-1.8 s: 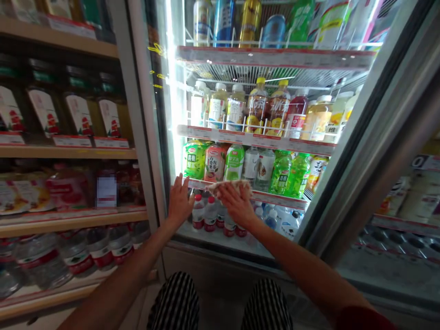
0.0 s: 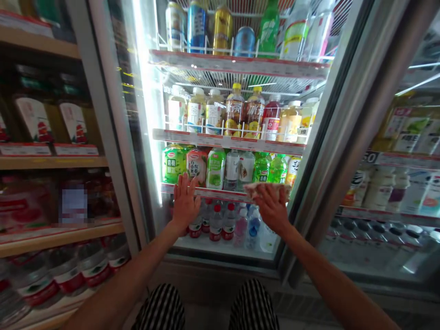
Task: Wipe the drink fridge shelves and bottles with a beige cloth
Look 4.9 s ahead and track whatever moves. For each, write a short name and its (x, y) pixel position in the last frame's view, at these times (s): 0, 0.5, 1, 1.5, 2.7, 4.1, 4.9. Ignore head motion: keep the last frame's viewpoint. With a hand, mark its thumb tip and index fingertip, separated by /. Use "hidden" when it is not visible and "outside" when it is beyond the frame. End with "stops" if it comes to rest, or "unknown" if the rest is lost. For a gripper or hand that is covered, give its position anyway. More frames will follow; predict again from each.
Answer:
beige cloth: (267, 192) (293, 180) (246, 195) (220, 179) (184, 181) (183, 170) (185, 163)
left hand: (198, 195)/(197, 177) (198, 195)/(199, 177) (192, 195)/(194, 178) (184, 197)/(183, 179) (187, 193)/(178, 176) (193, 178)/(192, 163) (193, 173)/(190, 158)
right hand: (260, 202)/(254, 193) (274, 194)/(274, 181) (242, 205)/(232, 197) (215, 197)/(206, 186) (190, 199)/(183, 187) (226, 194)/(219, 182) (241, 189)/(240, 176)

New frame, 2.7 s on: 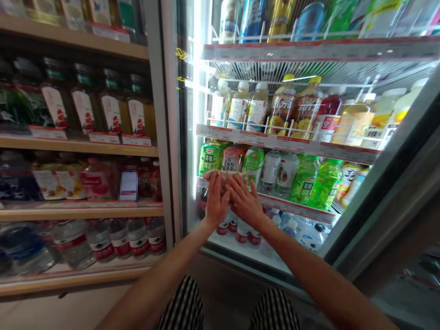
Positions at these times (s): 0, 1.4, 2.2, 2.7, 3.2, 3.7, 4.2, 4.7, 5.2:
beige cloth: (227, 180) (227, 168) (230, 161) (244, 169) (246, 178) (226, 160) (261, 184) (228, 174) (261, 211)
left hand: (229, 192)/(223, 174) (235, 178)/(238, 163) (236, 173)/(236, 157) (248, 182)/(257, 170) (245, 185)/(256, 174) (238, 173)/(240, 157) (258, 193)/(264, 175) (226, 189)/(218, 168) (223, 196)/(223, 178)
right hand: (230, 198)/(225, 185) (269, 200)/(265, 186) (288, 198)/(293, 183) (288, 202)/(291, 188) (287, 202)/(290, 188) (296, 201)/(299, 186) (279, 200)/(278, 184) (229, 179)/(222, 172) (267, 208)/(261, 199)

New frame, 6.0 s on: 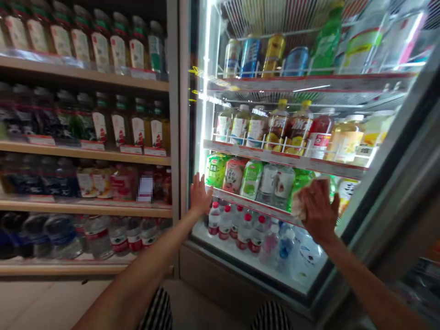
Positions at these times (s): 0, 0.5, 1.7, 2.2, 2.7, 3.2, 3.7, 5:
beige cloth: (307, 196) (230, 179) (240, 177) (253, 172) (268, 167) (230, 181) (243, 160) (215, 168)
left hand: (212, 187)/(206, 173) (207, 186)/(204, 172) (201, 175)/(199, 159) (203, 176)/(202, 161) (202, 176)/(201, 160) (203, 177)/(202, 163) (201, 181)/(202, 166) (197, 184)/(198, 169)
right hand: (297, 202)/(296, 191) (228, 182)/(221, 176) (245, 180)/(240, 170) unknown

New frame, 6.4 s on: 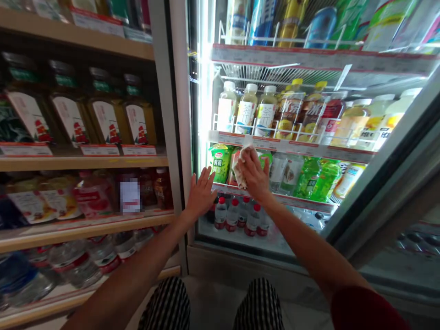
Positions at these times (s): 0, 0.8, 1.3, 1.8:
beige cloth: (244, 166) (238, 194) (301, 185) (295, 199)
left hand: (215, 190)/(216, 173) (220, 194)/(224, 178) (226, 198)/(229, 180) (230, 190)/(231, 173)
right hand: (238, 181)/(233, 169) (244, 194)/(236, 186) (288, 195)/(291, 184) (291, 198)/(294, 188)

